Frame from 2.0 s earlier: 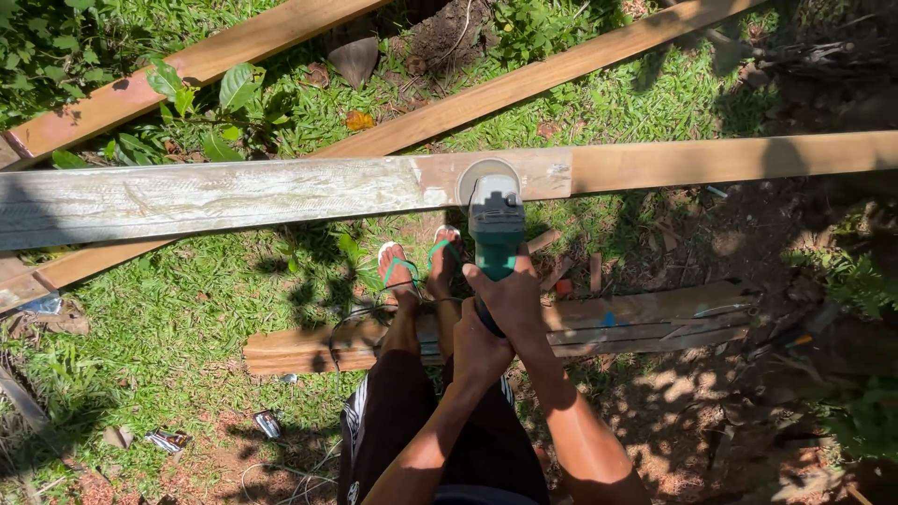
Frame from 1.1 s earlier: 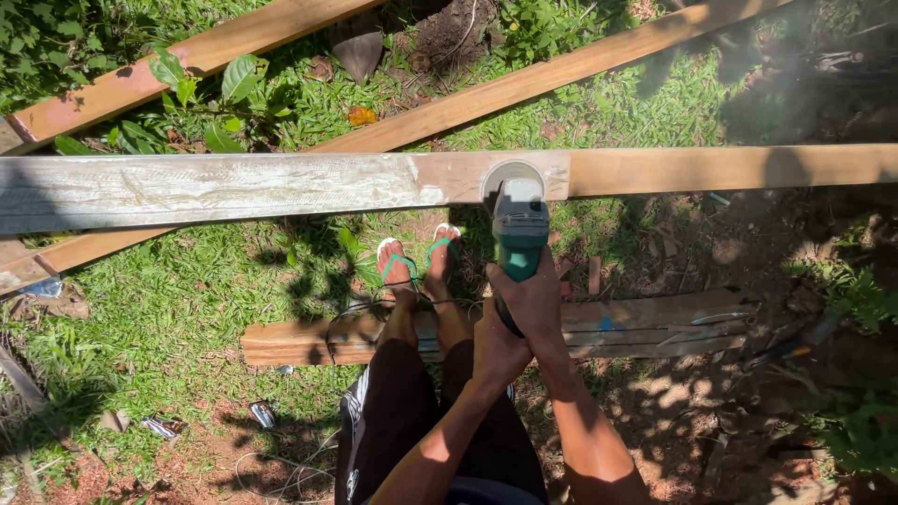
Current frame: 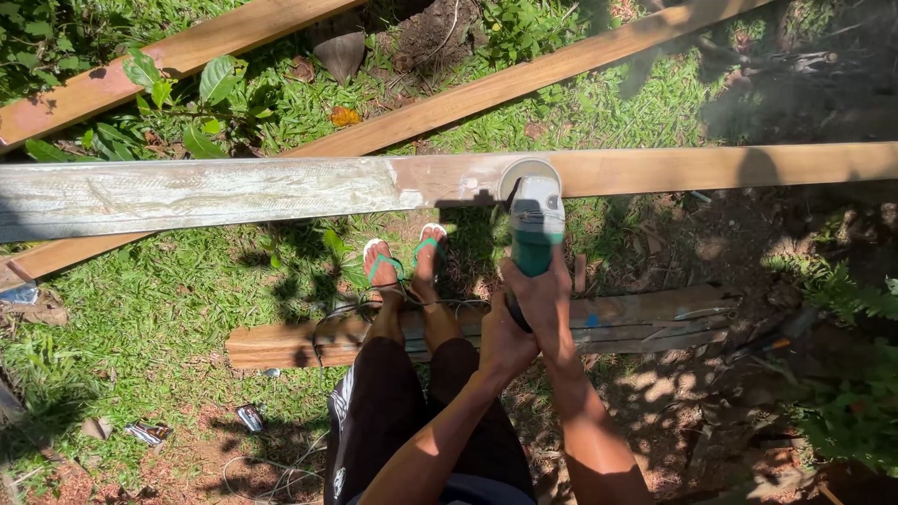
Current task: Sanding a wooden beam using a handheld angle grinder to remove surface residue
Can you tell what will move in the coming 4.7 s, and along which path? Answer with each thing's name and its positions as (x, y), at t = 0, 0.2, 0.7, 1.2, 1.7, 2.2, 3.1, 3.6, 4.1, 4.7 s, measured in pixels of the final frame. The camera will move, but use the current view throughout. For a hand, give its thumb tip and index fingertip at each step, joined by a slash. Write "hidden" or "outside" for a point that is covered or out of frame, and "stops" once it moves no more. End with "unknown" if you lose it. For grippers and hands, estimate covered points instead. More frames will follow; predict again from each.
green and silver angle grinder: (535, 229) (553, 231) (565, 237) (538, 221) (501, 211) (469, 209) (470, 224) (476, 223) (495, 211) (479, 200)
left hand: (543, 318)/(514, 297) (556, 318)/(527, 298) (554, 327)/(527, 301) (538, 316)/(512, 292) (512, 309)/(486, 292) (486, 304)/(468, 290) (487, 318)/(468, 301) (497, 318)/(477, 301) (509, 306)/(480, 289) (497, 290)/(467, 276)
right hand: (501, 261)/(547, 233) (515, 259)/(542, 246) (528, 261)/(549, 252) (502, 247)/(529, 230) (464, 249)/(498, 227) (446, 244)/(469, 220) (430, 267)/(471, 241) (441, 260)/(483, 238) (459, 249)/(486, 232) (447, 234)/(471, 211)

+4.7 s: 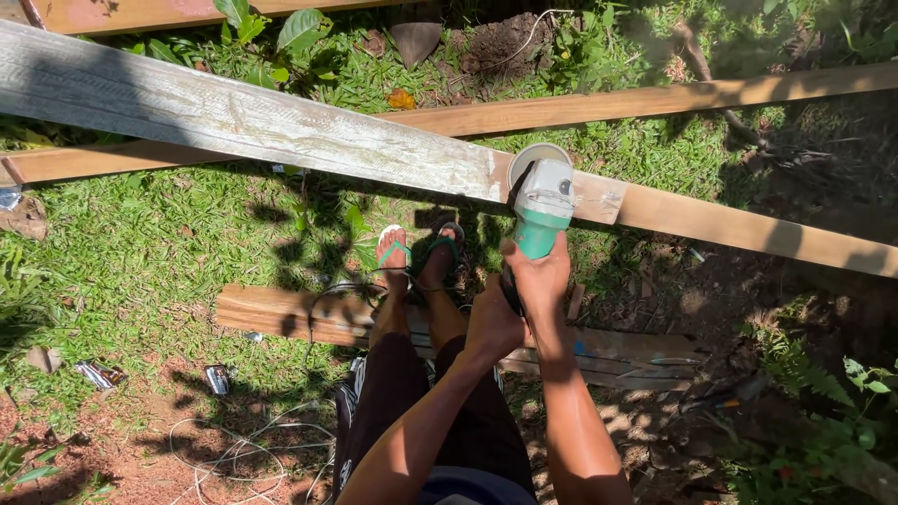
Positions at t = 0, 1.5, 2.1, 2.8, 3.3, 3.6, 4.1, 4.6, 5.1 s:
green and silver angle grinder: (542, 217) (560, 217) (555, 231) (589, 255) (544, 243) (578, 249) (624, 278) (525, 261) (520, 242)
left hand: (538, 305)/(506, 285) (538, 309)/(513, 283) (489, 307)/(473, 299) (561, 345)/(539, 311) (535, 328)/(509, 306) (559, 333)/(533, 309) (578, 352)/(558, 319) (505, 358)/(485, 325) (501, 335)/(481, 309)
right hand: (503, 241)/(529, 225) (515, 237)/(543, 230) (510, 253)/(533, 245) (544, 265)/(585, 258) (594, 281)/(584, 274) (539, 253)/(588, 252) (575, 282)/(600, 279) (485, 281)/(529, 267) (469, 269)/(512, 255)

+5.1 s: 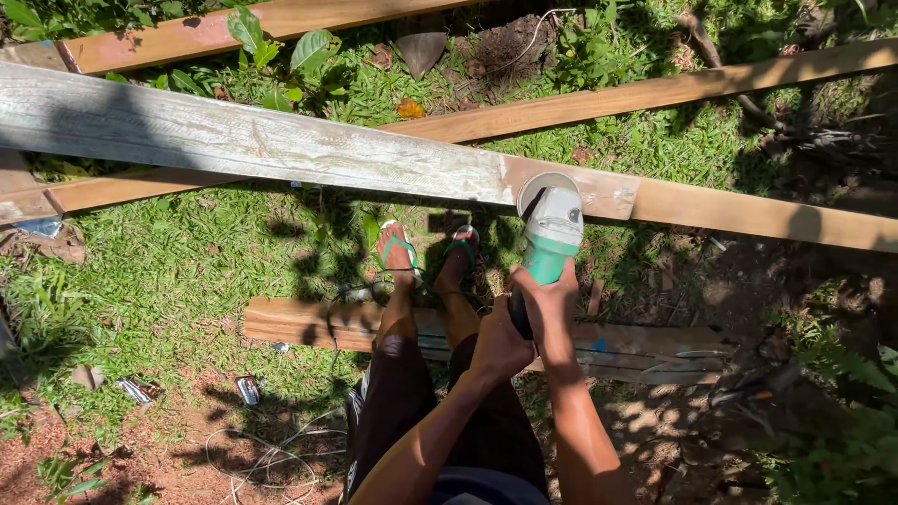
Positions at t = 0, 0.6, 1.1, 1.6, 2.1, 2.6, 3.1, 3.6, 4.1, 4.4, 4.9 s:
green and silver angle grinder: (551, 243) (550, 233) (537, 230) (531, 226) (521, 220) (537, 222) (527, 227) (532, 237) (538, 237) (489, 227) (550, 236)
left hand: (537, 337)/(514, 312) (536, 327)/(516, 304) (530, 325)/(508, 303) (531, 320)/(505, 302) (523, 313)/(496, 294) (530, 316)/(505, 297) (517, 320)/(495, 301) (518, 324)/(493, 303) (521, 328)/(498, 305) (492, 321)/(470, 296) (530, 331)/(506, 307)
right hand: (502, 272)/(543, 256) (509, 263)/(538, 249) (499, 260)/(528, 243) (495, 259)/(520, 244) (482, 254)/(514, 229) (497, 253)/(526, 235) (495, 258)/(518, 239) (490, 258)/(522, 243) (498, 264)/(522, 251) (460, 262)/(475, 239) (510, 262)/(540, 250)

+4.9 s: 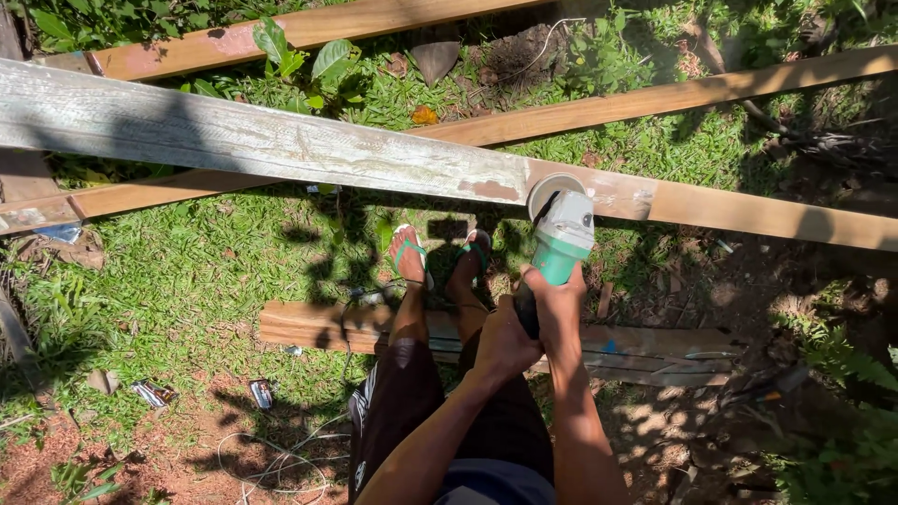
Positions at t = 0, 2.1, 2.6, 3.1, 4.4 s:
green and silver angle grinder: (561, 244) (449, 218) (484, 254) (552, 284) (548, 275)
left hand: (542, 338)/(518, 315) (457, 320)/(437, 298) (496, 342)/(466, 320) (525, 372)/(508, 342) (540, 363)/(516, 336)
right hand: (521, 269)/(550, 258) (417, 256)/(448, 237) (453, 286)/(480, 267) (516, 306)/(547, 290) (513, 300)/(538, 287)

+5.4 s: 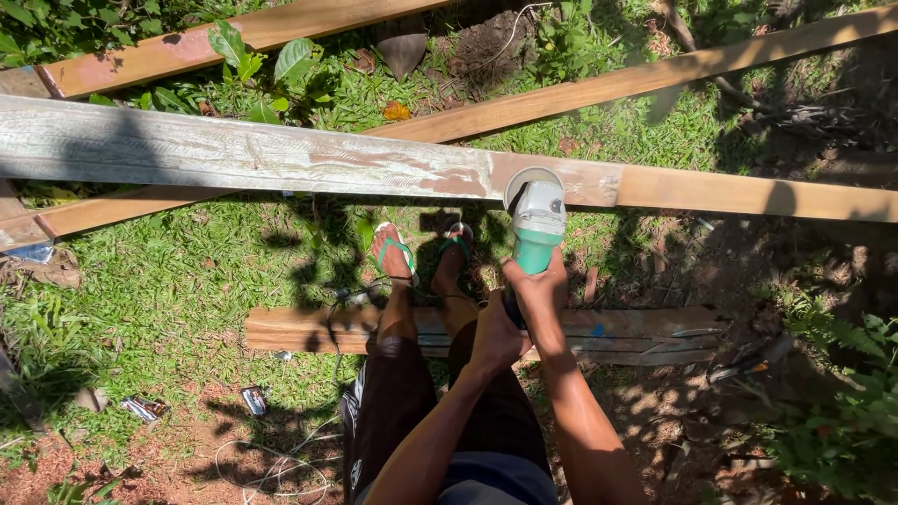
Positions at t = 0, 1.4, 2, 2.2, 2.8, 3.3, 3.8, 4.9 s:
green and silver angle grinder: (536, 234) (499, 233) (522, 243) (540, 242) (494, 241) (487, 248) (469, 241) (361, 213)
left hand: (527, 329)/(509, 302) (511, 327)/(488, 306) (521, 334)/(503, 311) (531, 334)/(513, 310) (489, 340)/(465, 313) (467, 335)/(453, 307) (454, 330)/(439, 303) (379, 322)/(363, 295)
right hand: (498, 266)/(536, 247) (461, 266)/(493, 244) (483, 279)/(522, 258) (504, 271)/(534, 256) (459, 275)/(481, 257) (452, 272)/(475, 258) (428, 266)/(455, 248) (335, 253)/(369, 232)

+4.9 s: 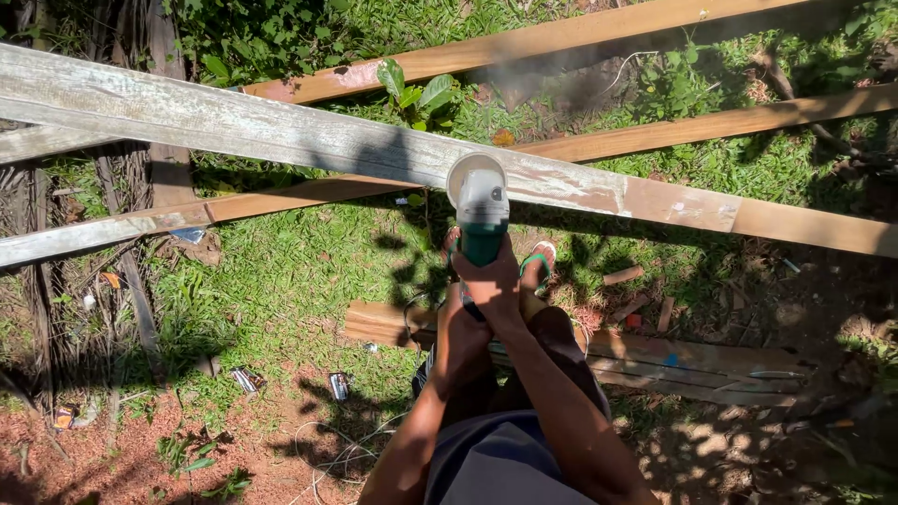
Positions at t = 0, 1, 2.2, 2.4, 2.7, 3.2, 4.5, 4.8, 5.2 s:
green and silver angle grinder: (481, 223) (596, 262) (575, 244) (564, 239) (542, 232) (498, 227) (605, 249) (586, 228) (547, 218)
left hand: (493, 319)/(476, 295) (576, 344)/(556, 317) (566, 328)/(546, 309) (555, 329)/(538, 307) (543, 324)/(525, 302) (523, 321)/(495, 303) (594, 327)/(572, 312) (583, 311)/(567, 298) (557, 304)/(533, 291)
right hand: (454, 257)/(481, 242) (564, 287)/(586, 274) (548, 267)/(558, 258) (615, 270)/(604, 266) (514, 260)/(528, 239) (472, 263)/(492, 237) (570, 265)/(587, 259) (552, 256)/(573, 238) (508, 261)/(542, 222)

